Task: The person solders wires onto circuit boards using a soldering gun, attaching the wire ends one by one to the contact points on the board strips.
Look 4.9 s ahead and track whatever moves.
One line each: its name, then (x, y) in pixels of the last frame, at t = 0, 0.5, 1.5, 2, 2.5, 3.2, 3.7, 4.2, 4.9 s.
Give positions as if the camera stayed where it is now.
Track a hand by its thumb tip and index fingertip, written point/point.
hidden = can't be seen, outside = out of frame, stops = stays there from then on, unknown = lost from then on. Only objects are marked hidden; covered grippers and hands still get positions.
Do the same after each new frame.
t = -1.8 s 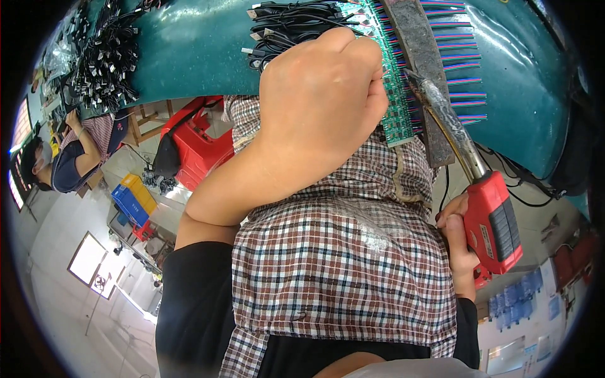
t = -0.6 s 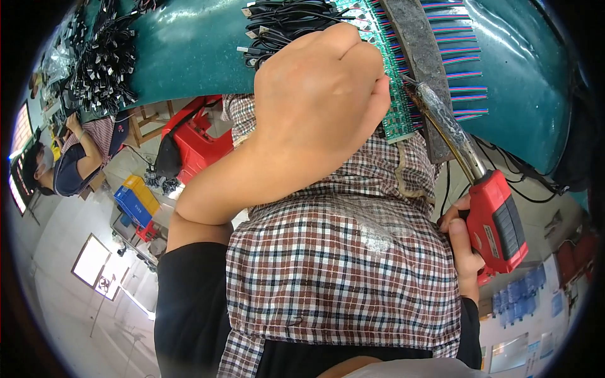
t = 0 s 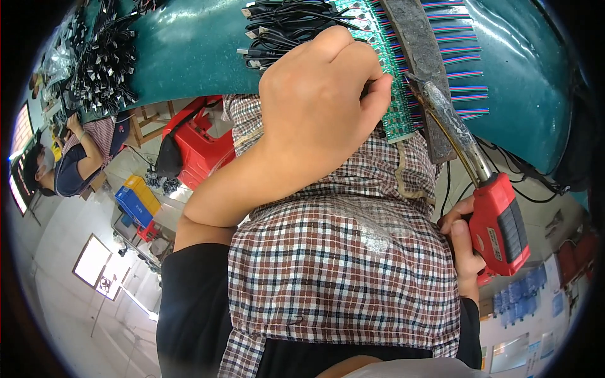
red soldering gun: (495, 210) (489, 205) (491, 203) (497, 208) (508, 214) (534, 208) (530, 203) (534, 205) (539, 236)
black USB cable: (366, 89) (276, 73) (279, 71) (279, 72) (279, 73) (300, 87) (316, 100) stops
black USB cable: hidden hidden hidden hidden hidden hidden hidden (190, 22) (159, 14)
black USB cable: hidden hidden hidden hidden hidden hidden hidden outside (188, 12)
left hand: (373, 75)/(365, 77) (377, 77)/(367, 83) (377, 77)/(369, 85) (377, 77)/(369, 85) (377, 77)/(369, 85) (380, 82)/(368, 79) outside (191, 25)/(196, 11) outside
right hand: (450, 222)/(454, 209) (447, 218)/(451, 206) (447, 218)/(452, 211) (452, 218)/(458, 217) (464, 222)/(466, 221) (496, 210)/(494, 210) (492, 199)/(489, 204) (495, 201)/(490, 208) (501, 225)/(495, 226)

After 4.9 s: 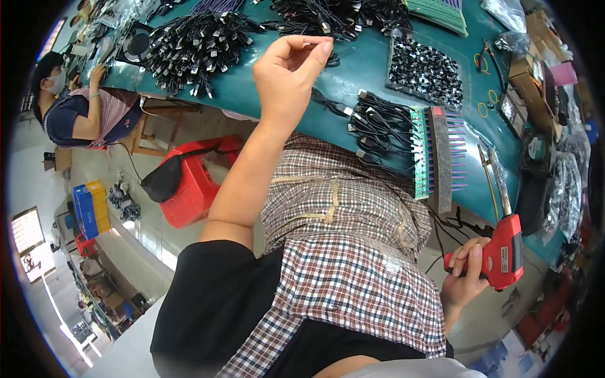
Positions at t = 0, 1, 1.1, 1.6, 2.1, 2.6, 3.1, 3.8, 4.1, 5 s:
red soldering gun: (503, 242) (483, 216) (481, 217) (480, 216) (466, 258) (459, 256) stops
black USB cable: (307, 49) (398, 195) (394, 202) (427, 211) (398, 166) (399, 163) hidden hidden hidden hidden
left hand: (325, 45)/(324, 46) (422, 207)/(417, 208) (418, 213)/(414, 210) (416, 208)/(424, 203) (403, 163)/(403, 162) (402, 160)/(400, 158) (404, 160)/(401, 157) stops
right hand: (476, 245)/(472, 249) (429, 214)/(436, 205) (427, 216)/(436, 210) (427, 218)/(449, 208) (432, 264)/(440, 247) (429, 263)/(430, 261) (426, 262)/(432, 258) (432, 261)/(438, 260) (431, 263)/(437, 260) (428, 266)/(433, 258)

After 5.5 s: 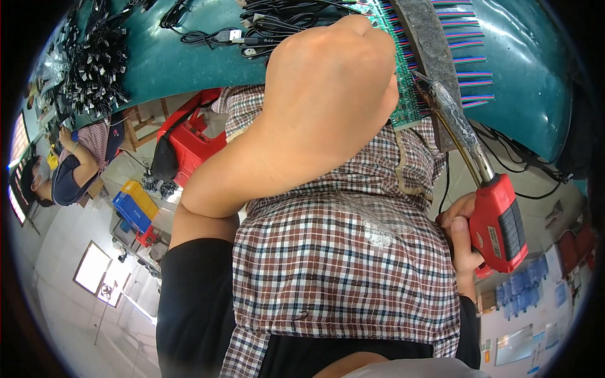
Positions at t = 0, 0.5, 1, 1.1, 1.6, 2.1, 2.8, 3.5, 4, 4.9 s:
red soldering gun: (496, 211) (499, 212) (503, 214) (507, 217) (540, 188) (536, 192) (532, 192) (524, 169) (512, 170) (524, 183)
black USB cable: (175, 13) (175, 13) outside outside outside (225, 71) (324, 102) (410, 145) (399, 137) (380, 125)
black USB cable: (205, 38) (205, 38) (205, 38) (205, 38) (303, 121) (304, 115) (181, 10) outside stops
left hand: (382, 75)/(368, 73) (377, 78)/(370, 76) outside outside outside (270, 54)/(256, 55) (168, 12)/(159, 2) (413, 158)/(405, 148) (393, 193)/(411, 186) (404, 131)/(403, 125)
right hand: (450, 217)/(458, 215) (457, 217)/(464, 210) (460, 216)/(465, 216) (463, 215)/(467, 214) (479, 174)/(491, 167) (470, 173)/(492, 161) (470, 182)/(488, 168) (429, 155)/(454, 146) (429, 205)/(452, 169) (434, 176)/(474, 149)

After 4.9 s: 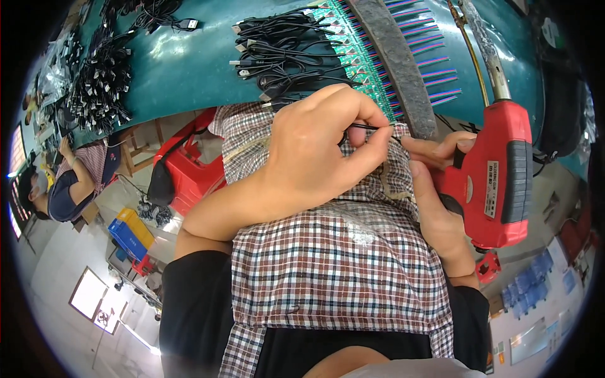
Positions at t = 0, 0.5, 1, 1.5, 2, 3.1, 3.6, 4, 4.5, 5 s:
red soldering gun: (499, 159) (499, 150) (492, 157) (507, 185) (472, 197) (474, 198) (472, 199) (467, 195) (475, 201) (501, 199)
black USB cable: (357, 129) (370, 136) (370, 150) (344, 106) (344, 103) hidden hidden hidden hidden hidden
left hand: (379, 130)/(376, 125) (382, 140)/(384, 133) (380, 159)/(380, 153) (357, 106)/(351, 106) (350, 92)/(343, 94) (349, 93)/(342, 95) (357, 93)/(345, 98) (356, 94)/(345, 99) (355, 95)/(345, 100) (315, 58)/(297, 43)
right hand: (413, 170)/(444, 137) (418, 157)/(446, 132) (412, 168)/(444, 135) (444, 193)/(471, 158) (428, 215)/(437, 195) (432, 212)/(438, 207) (428, 217)/(435, 203) (427, 214)/(434, 205) (432, 217)/(437, 215) (461, 205)/(462, 207)

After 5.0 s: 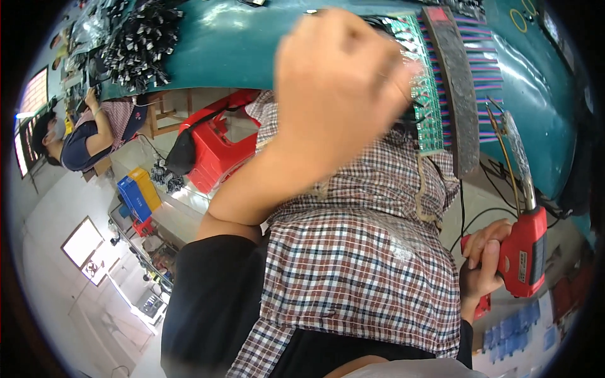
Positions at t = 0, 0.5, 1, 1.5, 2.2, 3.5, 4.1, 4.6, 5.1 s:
red soldering gun: (525, 241) (525, 237) (526, 240) (528, 200) (523, 224) (493, 240) (499, 242) (498, 246) (493, 239)
black USB cable: hidden (248, 21) (255, 22) (403, 149) (406, 137) (412, 138) (370, 129) (330, 123) (330, 124)
left hand: (402, 68)/(387, 47) (267, 23)/(239, 35) (298, 4)/(290, 0) (431, 144)/(428, 138) (423, 129)/(413, 128) (416, 122)/(410, 126) stops
right hand: (490, 238)/(489, 240) (491, 235)/(492, 232) (488, 237)/(490, 231) (462, 209)/(496, 164) (467, 230)/(493, 196) (455, 241)/(462, 242) (459, 244)/(463, 247) (458, 249)/(462, 249) (454, 244)/(461, 240)

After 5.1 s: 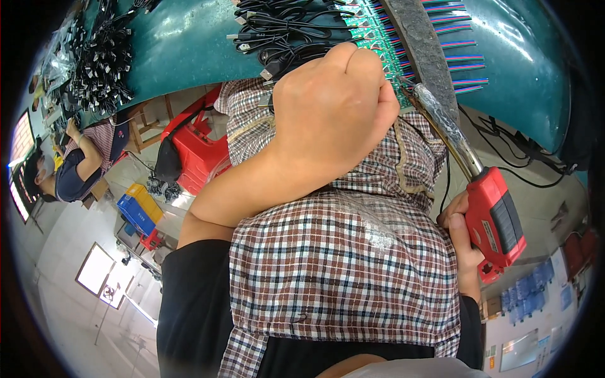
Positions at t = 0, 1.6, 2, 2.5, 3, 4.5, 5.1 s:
red soldering gun: (492, 204) (494, 208) (491, 211) (487, 209) (488, 210) (520, 199) (518, 202)
black USB cable: (270, 102) (271, 104) (272, 104) (274, 104) hidden (318, 87) (318, 87)
small bunch of black USB cables: hidden hidden hidden hidden hidden (199, 13) outside
right hand: (448, 214)/(455, 208) (451, 215)/(457, 217) (450, 219)/(459, 213) (446, 218)/(455, 214) (447, 219)/(452, 211) (479, 198)/(485, 186) (476, 201)/(483, 189)

